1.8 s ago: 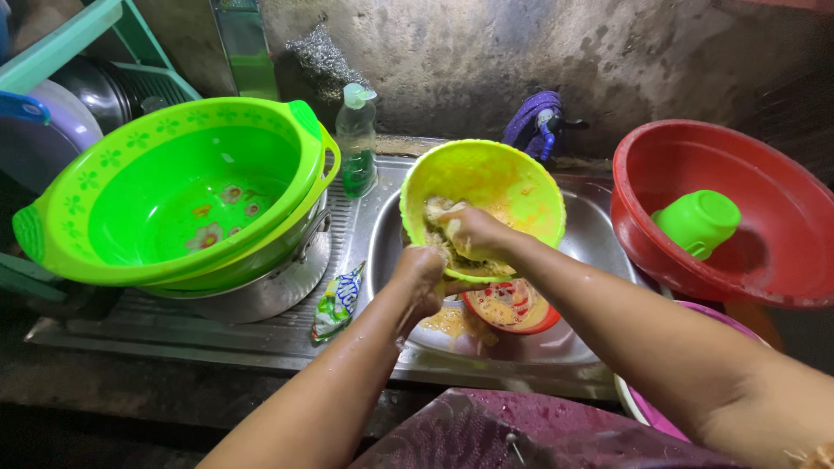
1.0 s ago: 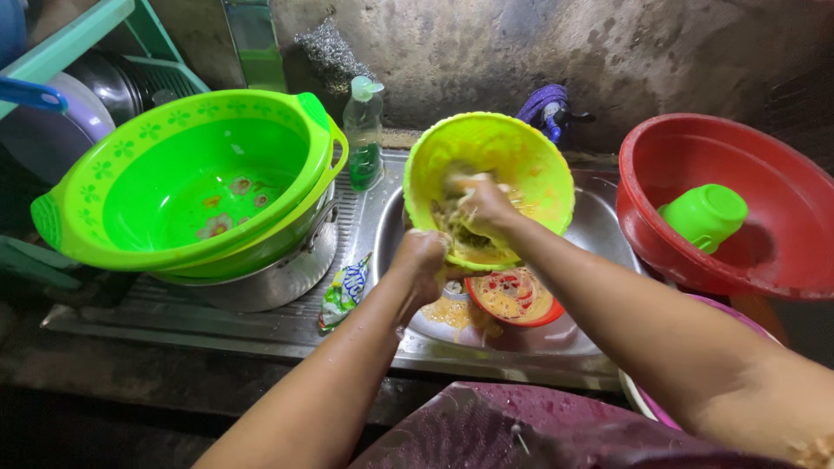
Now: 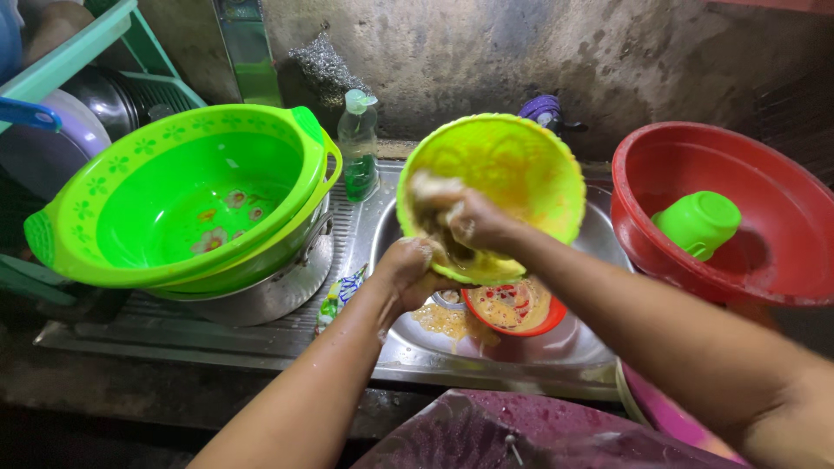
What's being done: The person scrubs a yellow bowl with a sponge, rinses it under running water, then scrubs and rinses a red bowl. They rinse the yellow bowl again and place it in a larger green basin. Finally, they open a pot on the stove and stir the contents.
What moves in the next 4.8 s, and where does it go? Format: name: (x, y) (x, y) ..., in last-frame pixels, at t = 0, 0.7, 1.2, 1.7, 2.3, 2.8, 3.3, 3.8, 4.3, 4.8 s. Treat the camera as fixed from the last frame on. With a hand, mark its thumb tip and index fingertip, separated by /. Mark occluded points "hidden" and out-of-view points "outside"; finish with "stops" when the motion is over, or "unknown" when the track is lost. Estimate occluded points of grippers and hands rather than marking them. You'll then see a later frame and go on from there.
yellow plastic bowl: (491, 195) (458, 170) (449, 165) (452, 172) (451, 193) (452, 184) (447, 190) (453, 187) (444, 187) (446, 199)
soapy sponge with scouring pad: (434, 203) (470, 209) (470, 204) (466, 214) (482, 215) (463, 229) (477, 213) (481, 200) (464, 239) (496, 206)
left hand: (442, 237)/(467, 233) (419, 236)/(425, 223) (415, 230)/(417, 221) (420, 226)/(418, 207) (420, 234)/(383, 180) (418, 235)/(382, 186) (414, 237)/(381, 179) (420, 241)/(380, 190) (419, 224)/(413, 209) (418, 240)/(419, 223)
right hand: (450, 223)/(420, 201) (489, 226)/(463, 220) (463, 239)/(442, 225) (482, 239)/(465, 225) (484, 241)/(484, 233) (471, 252)/(461, 239) (483, 240)/(475, 230) (473, 232)/(473, 219) (458, 255)/(456, 246) (512, 230)/(502, 225)

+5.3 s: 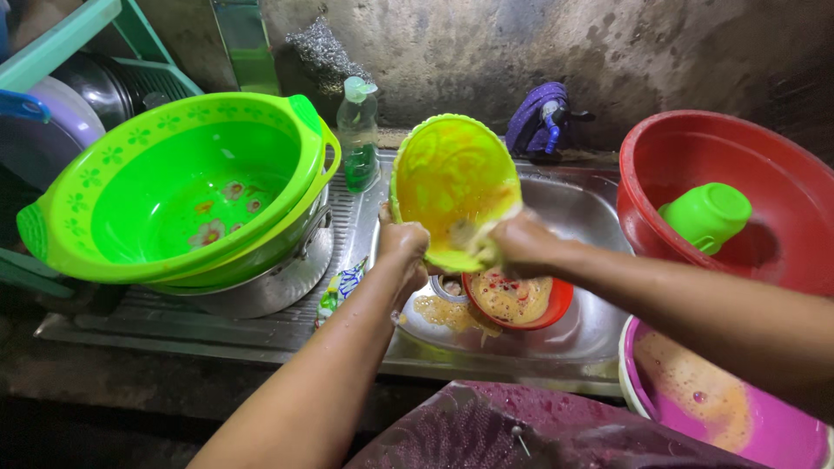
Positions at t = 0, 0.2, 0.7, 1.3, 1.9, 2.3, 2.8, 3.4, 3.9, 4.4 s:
yellow plastic bowl: (455, 191) (456, 203) (462, 197) (475, 204) (484, 197) (479, 196) (488, 202) (493, 193) (506, 205) (511, 204)
soapy sponge with scouring pad: (480, 238) (486, 235) (473, 227) (491, 211) (456, 243) (464, 232) (465, 220) (454, 227) (450, 184) (443, 171)
left hand: (424, 233)/(397, 197) (426, 242)/(399, 204) (437, 240)/(453, 232) (443, 251)/(456, 235) (448, 238)/(469, 230) (446, 241)/(463, 231) (453, 244)/(470, 233) (462, 239)/(480, 232) (465, 245)/(489, 235) (469, 238)/(489, 242)
right hand: (495, 270)/(483, 256) (503, 260)/(496, 253) (483, 262)/(485, 249) (485, 248)/(495, 244) (473, 256)/(464, 246) (474, 236)/(468, 226) (470, 206)/(464, 214) (466, 244)/(464, 247) (450, 199)/(435, 183) (439, 189)/(432, 168)

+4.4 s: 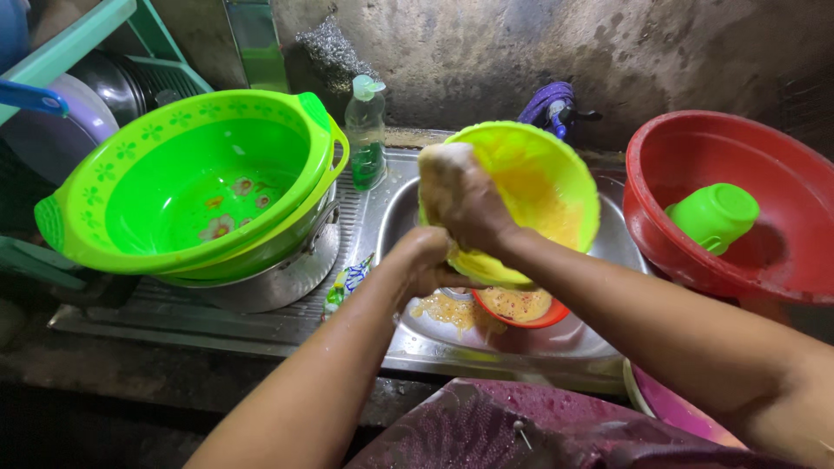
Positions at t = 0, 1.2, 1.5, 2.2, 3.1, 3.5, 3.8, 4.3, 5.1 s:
yellow plastic bowl: (513, 202) (502, 245) (501, 211) (491, 185) (494, 204) (497, 207) (503, 222) (475, 206) (494, 208)
soapy sponge with scouring pad: (446, 169) (501, 167) (503, 123) (495, 100) (445, 131) (535, 149) (449, 151) (530, 201) (509, 176)
left hand: (471, 236)/(492, 240) (452, 248)/(449, 195) (460, 209)/(463, 173) (437, 176)/(436, 126) (438, 182)/(449, 171) (446, 211)/(449, 165) (445, 210)/(457, 181) (427, 225)/(414, 180) (445, 225)/(454, 195)
right hand: (441, 187)/(435, 167) (488, 179)/(490, 170) (487, 128)/(483, 126) (483, 114)/(477, 106) (447, 159)/(433, 148) (521, 139)/(512, 137) (448, 178)/(433, 168) (520, 163)/(526, 155) (491, 206)/(489, 194)

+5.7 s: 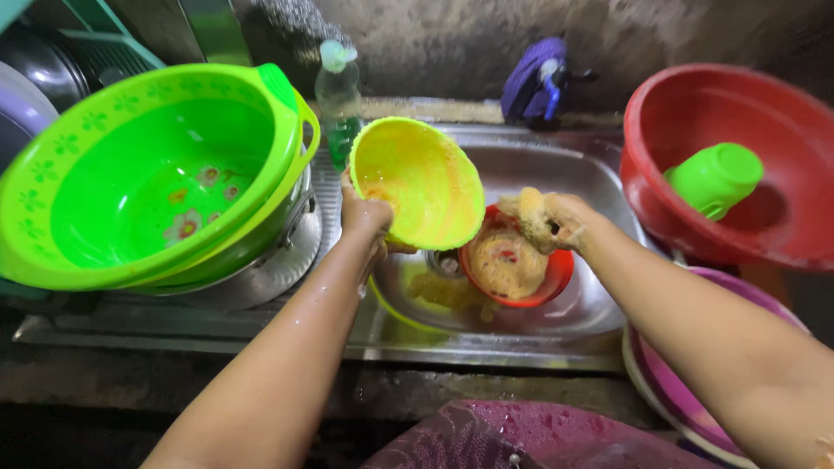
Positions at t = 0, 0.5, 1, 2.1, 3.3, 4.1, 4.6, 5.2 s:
yellow plastic bowl: (417, 182) (414, 182) (453, 203) (440, 242) stops
small red plastic bowl: (516, 255) (526, 222) (547, 153) (491, 178) (512, 168) (511, 180) (567, 104) (561, 77)
soapy sponge with scouring pad: (534, 219) (525, 239) (525, 239) (456, 180) (718, 269) (686, 317) stops
tap lever handle: (582, 76) (582, 76) (582, 76) (582, 76) (582, 76) (582, 76) (570, 64) (575, 81)
left hand: (391, 205)/(357, 163) (389, 207)/(361, 165) (438, 219)/(421, 205) (455, 222)/(462, 219) (454, 201)/(439, 182) (443, 235)/(441, 209) (482, 209)/(493, 196) (493, 195)/(497, 187)
right hand: (525, 204)/(515, 203) (552, 257)/(556, 254) (588, 206)/(589, 204) (454, 211)/(449, 192) (671, 263)/(662, 269) (559, 180)/(557, 172) (550, 79)/(559, 81) (545, 164)/(545, 160)

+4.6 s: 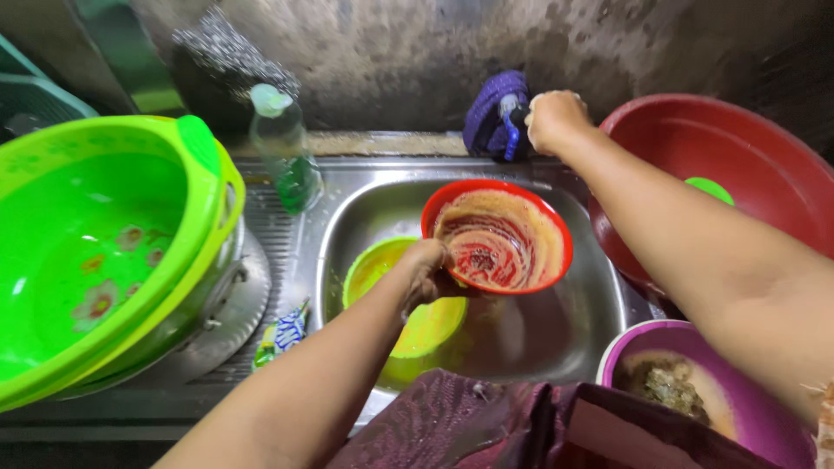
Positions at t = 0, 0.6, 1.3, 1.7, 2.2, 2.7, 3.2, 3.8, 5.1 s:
small red plastic bowl: (496, 236) (508, 219) (510, 213) (509, 202) (513, 201) (504, 209) (483, 224) (491, 229) (490, 250)
left hand: (456, 265)/(469, 248) (469, 246)/(474, 237) (468, 243)/(472, 235) (466, 233)/(475, 218) (467, 230)/(480, 221) (456, 240)/(451, 222) (440, 250)/(447, 243) (456, 200)/(447, 209) (461, 206)/(466, 218)
right hand: (525, 124)/(536, 124) (524, 210)/(525, 205) (510, 214)/(506, 195) (561, 138)/(559, 132) (576, 127)/(568, 120) (501, 211)/(498, 200) (506, 263)/(485, 258) (518, 184)/(508, 185) (503, 198)/(500, 205)

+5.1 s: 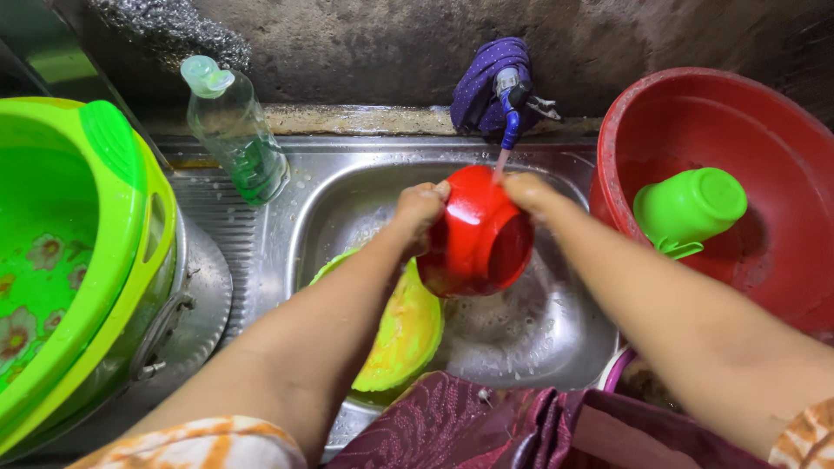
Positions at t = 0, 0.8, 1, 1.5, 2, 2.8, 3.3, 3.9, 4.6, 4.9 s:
small red plastic bowl: (474, 232) (470, 203) (473, 193) (471, 204) (491, 202) (495, 191) (516, 174) (474, 178) (502, 205) (483, 203)
left hand: (446, 183)/(450, 197) (418, 172)/(428, 184) (412, 181)/(424, 194) (400, 185)/(411, 199) (514, 165)/(496, 135) (454, 179)/(466, 189) (456, 173)/(456, 162) (414, 163)/(432, 169) (435, 189)/(461, 197) (417, 185)/(444, 188)
right hand: (491, 176)/(486, 182) (513, 169)/(513, 162) (524, 146)/(516, 149) (534, 176)/(524, 175) (548, 160)/(538, 161) (465, 215)/(469, 205) (466, 176)/(472, 156) (437, 230)/(432, 219) (502, 200)/(498, 186) (495, 255)/(499, 253)

